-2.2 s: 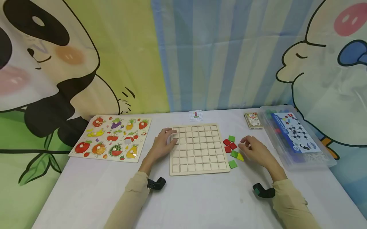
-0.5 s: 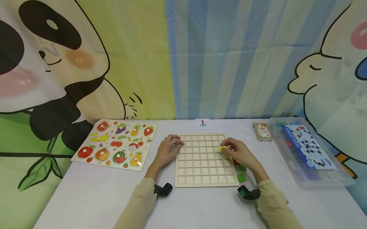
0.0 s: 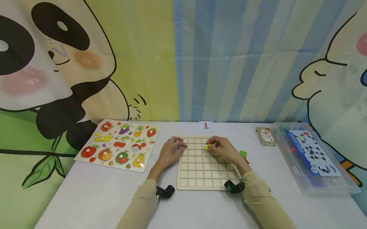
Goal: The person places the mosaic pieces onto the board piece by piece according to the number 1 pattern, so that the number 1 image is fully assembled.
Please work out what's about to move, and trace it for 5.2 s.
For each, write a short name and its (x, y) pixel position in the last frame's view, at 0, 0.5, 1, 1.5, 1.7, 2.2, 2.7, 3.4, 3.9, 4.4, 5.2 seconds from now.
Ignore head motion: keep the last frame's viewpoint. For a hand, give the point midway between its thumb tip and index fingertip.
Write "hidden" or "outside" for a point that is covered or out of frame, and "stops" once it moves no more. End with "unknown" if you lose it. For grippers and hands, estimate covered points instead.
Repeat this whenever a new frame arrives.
yellow triangular mosaic piece: (207, 147) (198, 145) stops
red square mosaic piece: (238, 157) (238, 157) (238, 157) (238, 157) (238, 157) (238, 157) (238, 157) (239, 154) (227, 148) (208, 146) (204, 146)
right hand: (206, 146) (197, 144) (196, 145) (199, 146) (206, 146) (228, 151) (236, 157) (239, 154) (227, 148) (208, 144) (203, 145)

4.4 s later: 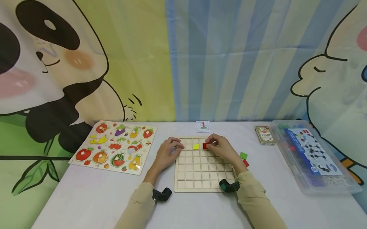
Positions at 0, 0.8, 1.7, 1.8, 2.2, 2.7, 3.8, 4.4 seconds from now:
red square mosaic piece: (245, 163) (245, 163) (245, 163) (245, 163) (245, 163) (245, 164) (217, 154) (204, 153)
right hand: (205, 145) (201, 145) (215, 149) (220, 151) (237, 159) (246, 165) (218, 154) (205, 152)

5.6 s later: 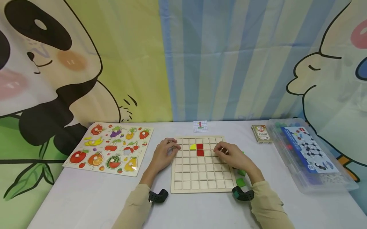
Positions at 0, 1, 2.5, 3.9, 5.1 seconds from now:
red square mosaic piece: hidden (235, 164) (209, 162) (204, 155) (204, 155)
wooden grid mosaic board: (201, 163) (201, 163) (201, 163) (201, 163) (207, 158)
left hand: (177, 150) (177, 150) (177, 150) (181, 154) (189, 154)
right hand: (214, 153) (232, 166) (208, 163) (211, 156) (240, 154)

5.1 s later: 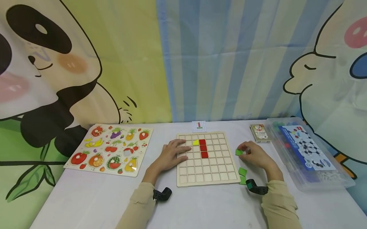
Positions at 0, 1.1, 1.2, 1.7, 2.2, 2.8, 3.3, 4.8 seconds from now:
green square mosaic piece: (239, 153) (226, 148) (223, 149) (203, 154) (196, 160) stops
green square mosaic piece: (243, 172) (243, 172) (243, 172) (243, 172) (243, 172) (243, 172) (243, 172) (237, 149)
right hand: (239, 153) (227, 147) (224, 148) (205, 155) (198, 159) (210, 153) (237, 161) (236, 151)

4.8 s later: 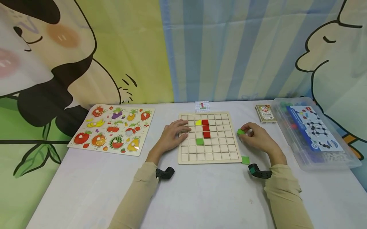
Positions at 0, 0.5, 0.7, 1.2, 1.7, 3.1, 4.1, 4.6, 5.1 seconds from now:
green square mosaic piece: (241, 132) (225, 134) (220, 135) (209, 141) stops
green square mosaic piece: (245, 160) (245, 160) (245, 160) hidden hidden (245, 160) (238, 157) (230, 150) (219, 143)
right hand: (240, 134) (224, 134) (219, 136) (208, 142) (207, 144) (240, 162) (235, 160) (225, 153) (214, 146)

